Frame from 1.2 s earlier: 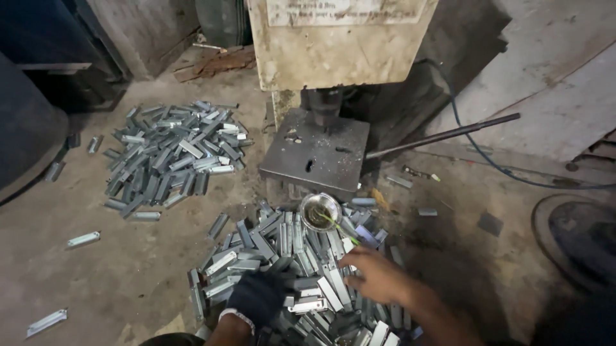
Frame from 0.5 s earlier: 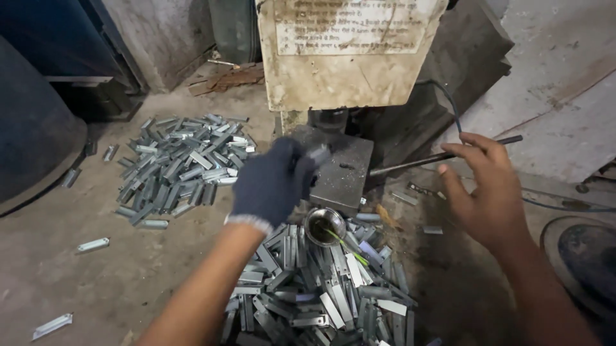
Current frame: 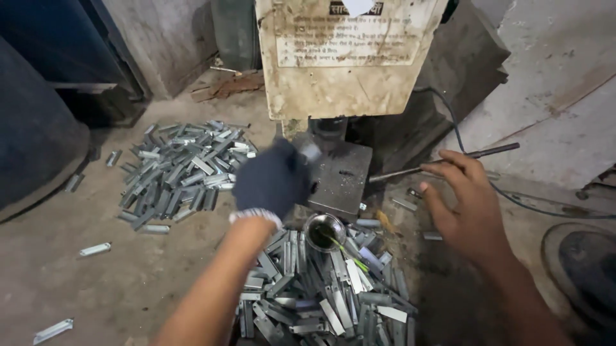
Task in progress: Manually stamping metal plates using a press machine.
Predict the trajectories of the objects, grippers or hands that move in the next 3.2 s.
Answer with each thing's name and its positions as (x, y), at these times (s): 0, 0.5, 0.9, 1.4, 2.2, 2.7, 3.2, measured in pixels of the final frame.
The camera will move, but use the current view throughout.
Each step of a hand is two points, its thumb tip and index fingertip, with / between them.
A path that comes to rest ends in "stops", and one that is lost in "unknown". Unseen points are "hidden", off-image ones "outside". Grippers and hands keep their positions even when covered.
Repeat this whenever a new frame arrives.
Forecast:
small metal channel plate: (308, 151) (326, 177) (316, 171) (311, 161) (315, 162) (315, 163) (315, 168)
long steel press lever: (444, 162) (440, 167) (438, 169) (416, 191) (400, 207) (442, 164) (440, 164)
left hand: (303, 166)/(293, 169) (319, 191)/(308, 186) (306, 188)/(302, 179) (303, 169)/(293, 158) (310, 166)/(300, 169) (308, 171)/(297, 172) (307, 178)/(294, 180)
right hand: (425, 192)/(426, 170) (443, 180)/(453, 150) (461, 201)/(475, 158) (452, 232)/(456, 185) (421, 253)/(426, 217) (454, 199)/(479, 155) (446, 197)/(476, 153)

